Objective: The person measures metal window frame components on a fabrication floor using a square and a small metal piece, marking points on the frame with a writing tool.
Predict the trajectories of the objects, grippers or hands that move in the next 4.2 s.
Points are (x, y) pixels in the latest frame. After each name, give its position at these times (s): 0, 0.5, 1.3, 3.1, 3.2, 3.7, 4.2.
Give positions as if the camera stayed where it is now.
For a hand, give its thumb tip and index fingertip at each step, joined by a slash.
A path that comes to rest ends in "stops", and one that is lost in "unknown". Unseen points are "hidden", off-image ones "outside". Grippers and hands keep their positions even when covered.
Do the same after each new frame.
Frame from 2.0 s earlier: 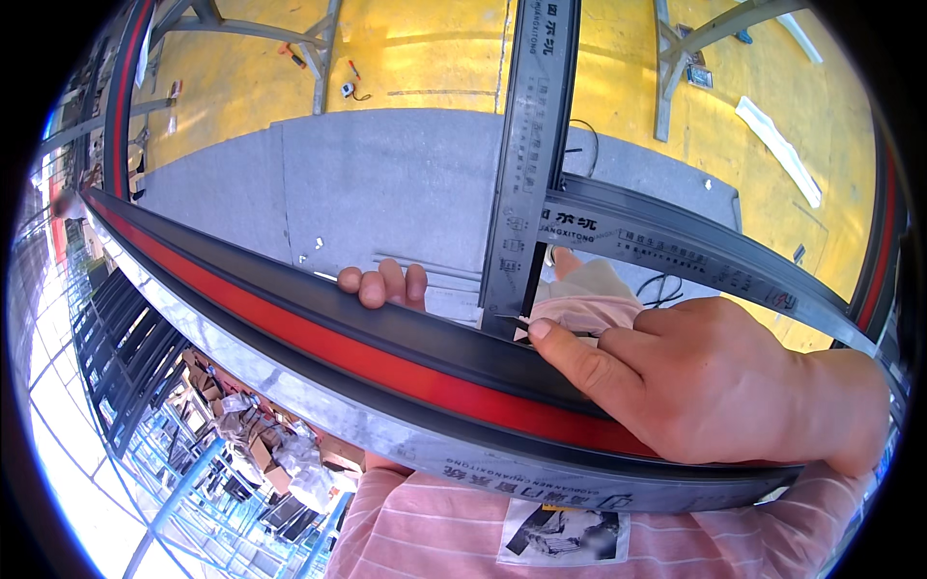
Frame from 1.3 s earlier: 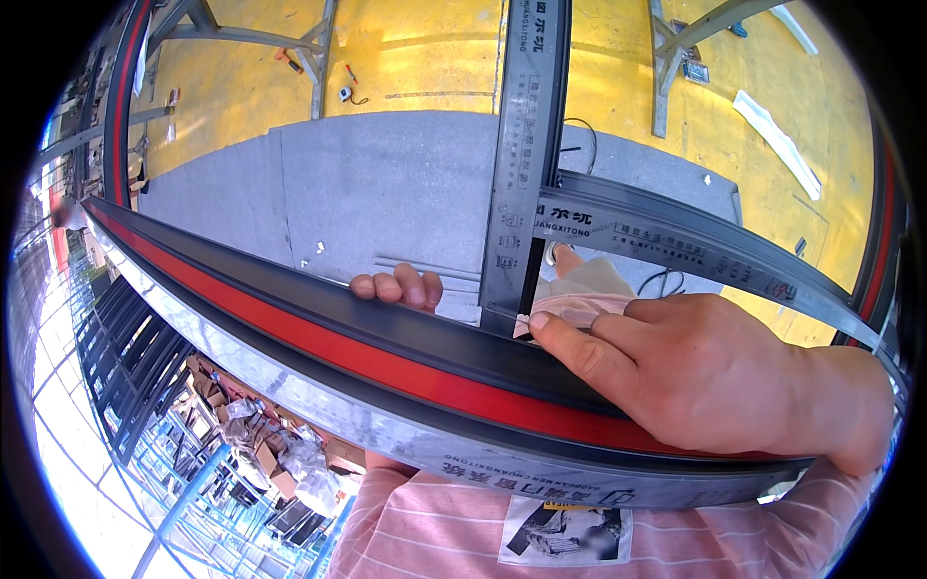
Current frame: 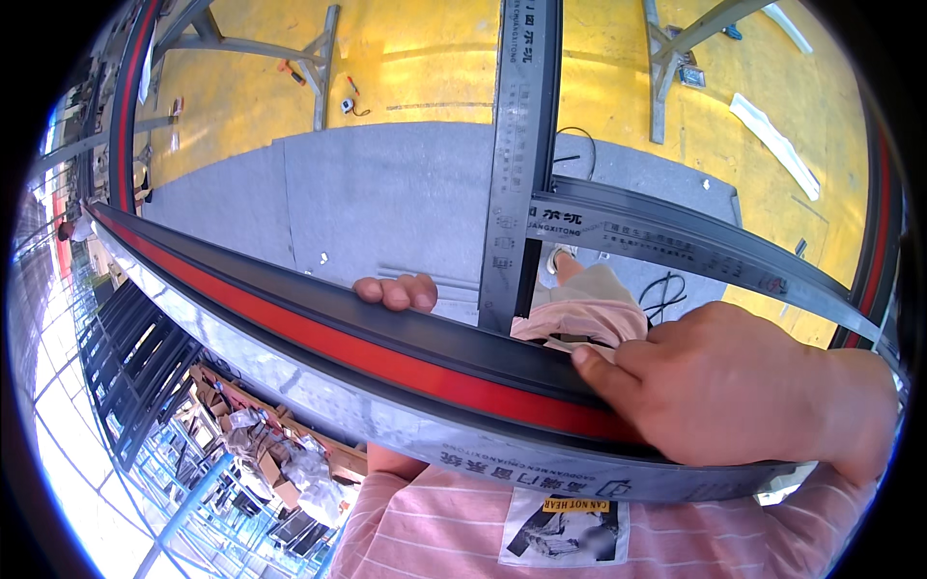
long dark aluminium profile with red stripe: (427, 379) (460, 393) (621, 525) hidden hidden hidden (899, 283)
small flat metal piece: (568, 345) (843, 376) (829, 520) hidden hidden (882, 378) (889, 319)
left hand: (352, 328)/(372, 295) (267, 279)/(265, 268) (242, 249)/(233, 266) unknown
right hand: (653, 399)/(600, 349) (844, 415)/(842, 416) (817, 532)/(819, 525) (729, 568)/(721, 574) (743, 556)/(736, 563) (873, 384)/(875, 388) (881, 330)/(881, 332)

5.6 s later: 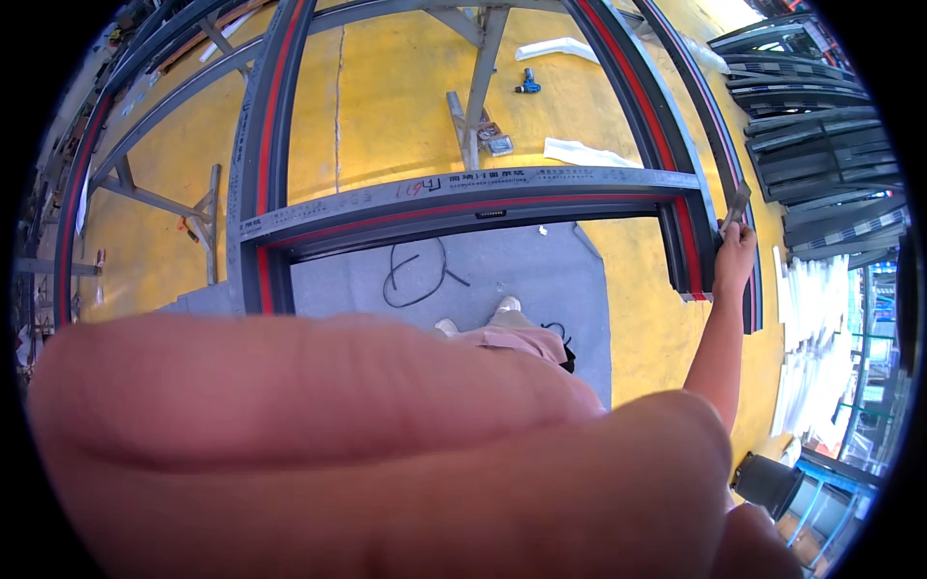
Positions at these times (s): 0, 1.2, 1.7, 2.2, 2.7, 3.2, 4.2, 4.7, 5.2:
long dark aluminium profile with red stripe: (695, 87) (673, 49) (710, 89) (707, 87) (712, 92) (772, 167) (420, 49) (276, 271) (324, 296)
small flat metal piece: (737, 207) (738, 209) (733, 210) (754, 268) (748, 271) hidden hidden hidden hidden
left hand: (570, 528)/(636, 541) (238, 309)/(236, 301) (225, 301)/(232, 302) (219, 308)/(218, 297) (686, 105)/(683, 103) (761, 170)/(771, 177) (462, 48)/(495, 38) (319, 258)/(335, 226) (336, 271)/(349, 236)
right hand: (735, 221)/(732, 223) (733, 219)/(730, 220) (732, 223)/(726, 223) (752, 280)/(753, 285) (748, 292)/(750, 293) (768, 527)/(772, 536) (807, 275)/(807, 274) (805, 238)/(802, 239) (805, 236)/(801, 233)

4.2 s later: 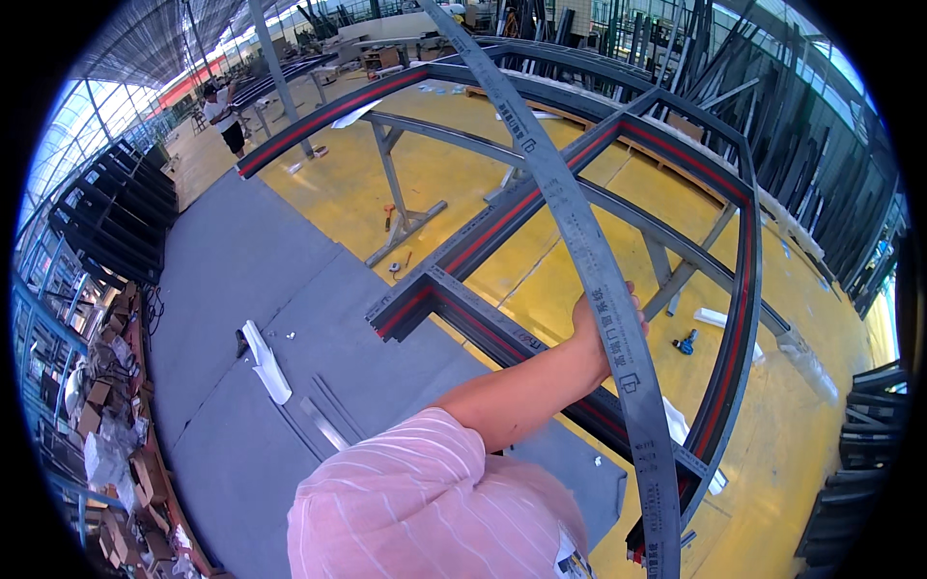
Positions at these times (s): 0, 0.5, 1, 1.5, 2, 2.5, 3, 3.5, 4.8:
long dark aluminium profile with red stripe: (594, 268) (437, 294) (437, 327) (484, 400) (481, 456) (527, 473) (518, 463) (545, 440) (515, 474)
small flat metal piece: hidden hidden hidden (770, 549) hidden outside outside (677, 567) hidden
left hand: (610, 284)/(629, 290) (457, 319)/(478, 314) (455, 337)/(478, 329) (447, 319)/(469, 318) (424, 313)/(441, 314) (434, 315)/(453, 314) (411, 304)/(432, 306) (431, 299)/(453, 300) unknown
right hand: outside (769, 573)/(769, 575) (772, 571)/(772, 570) (774, 561)/(768, 566) unknown

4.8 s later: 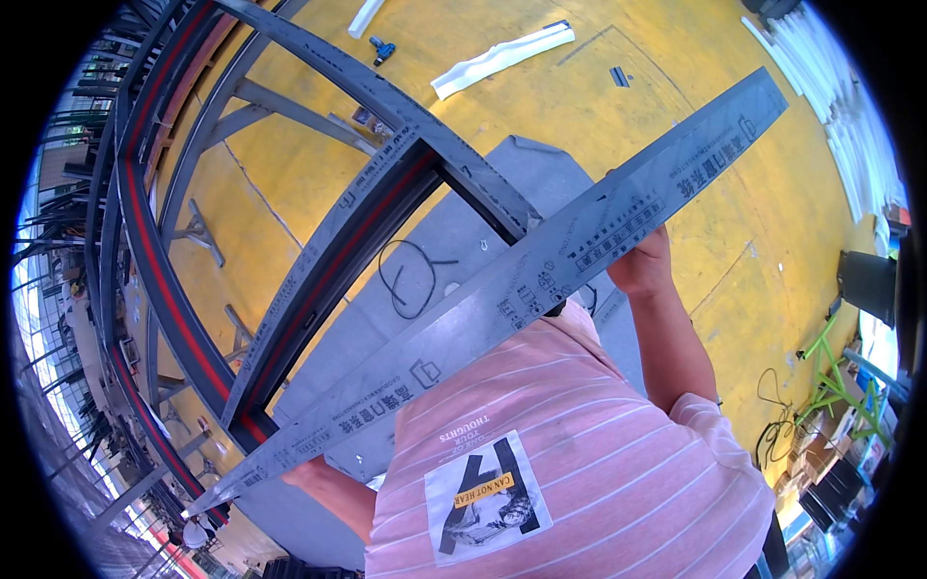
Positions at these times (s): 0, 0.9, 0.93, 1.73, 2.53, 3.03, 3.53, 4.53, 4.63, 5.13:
long dark aluminium profile with red stripe: (406, 369) (407, 372) (407, 373) (410, 368) (326, 479) (301, 499) (358, 268) (358, 268) (204, 484) (206, 474)
right hand: (625, 216)/(614, 196) (594, 254)/(592, 189) (588, 258)/(589, 191) (583, 249)/(588, 200) unknown

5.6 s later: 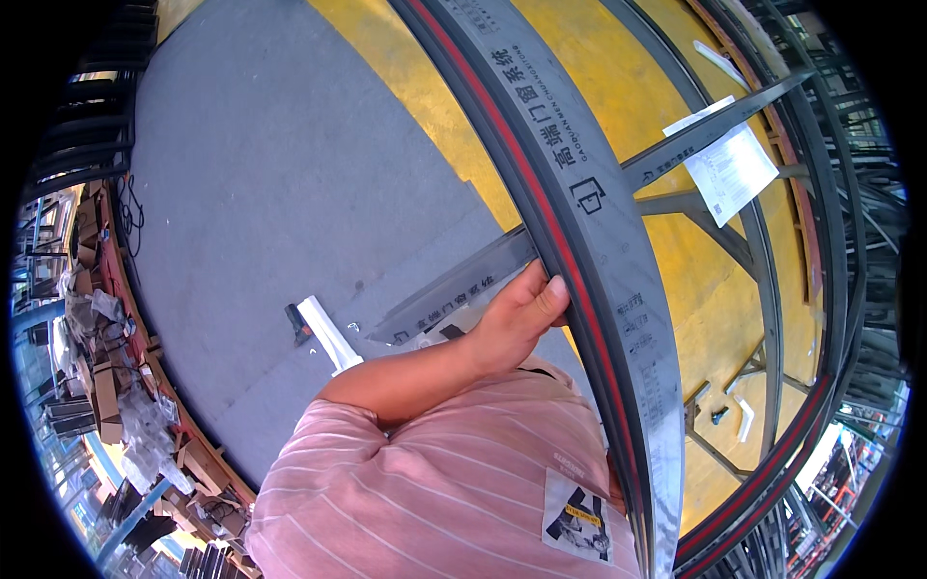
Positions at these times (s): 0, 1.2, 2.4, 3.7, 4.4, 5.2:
long dark aluminium profile with red stripe: (645, 405) (679, 388) (657, 402) (703, 381) (713, 394) (703, 397)
left hand: (561, 278)/(585, 254) (613, 248)/(636, 239) (596, 267)/(614, 250) (606, 297)/(622, 276) (608, 326)/(621, 311) (602, 317)/(619, 309)
right hand: (672, 456)/(664, 429) (677, 443)/(671, 420) (664, 456)/(661, 441) (669, 467)/(663, 474) (667, 469)/(660, 472) (667, 466)/(659, 465)

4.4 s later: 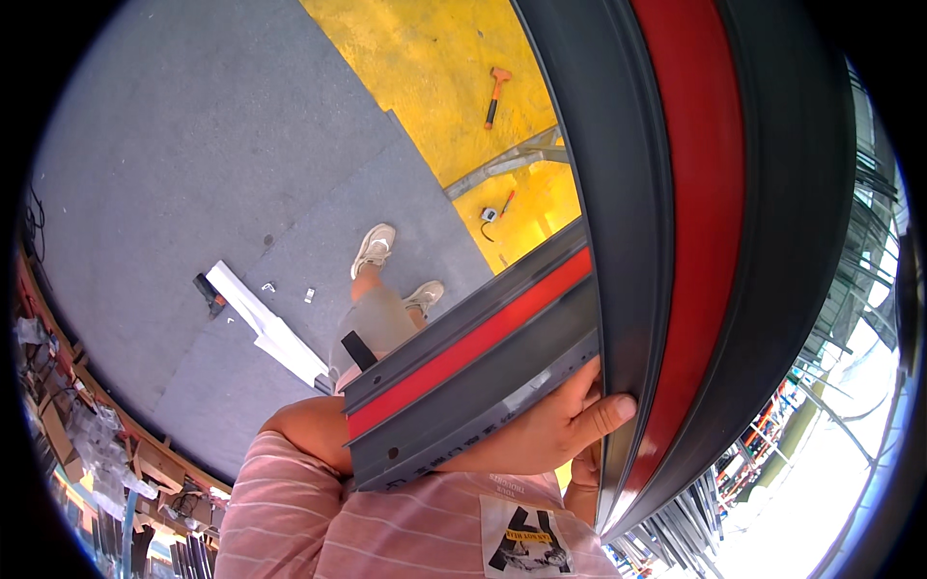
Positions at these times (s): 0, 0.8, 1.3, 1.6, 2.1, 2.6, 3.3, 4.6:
long dark aluminium profile with red stripe: (681, 413) (672, 414) (664, 455) (592, 434) (586, 466) stops
small flat metal piece: hidden hidden hidden hidden (484, 449) (466, 505) (559, 527) (589, 529)
left hand: (619, 404)/(626, 373) (616, 401)/(626, 374) (620, 401)/(632, 336) (529, 354)/(545, 298) (558, 421)/(565, 412) (552, 485)/(552, 484) (569, 471)/(570, 465) (595, 507)/(600, 489)
right hand: (621, 446)/(615, 450) (621, 443)/(614, 443) (587, 425)/(581, 417) (553, 410)/(545, 398) (479, 453)/(473, 446) (469, 506)/(467, 500) (559, 527)/(561, 526) (591, 527)/(591, 524)

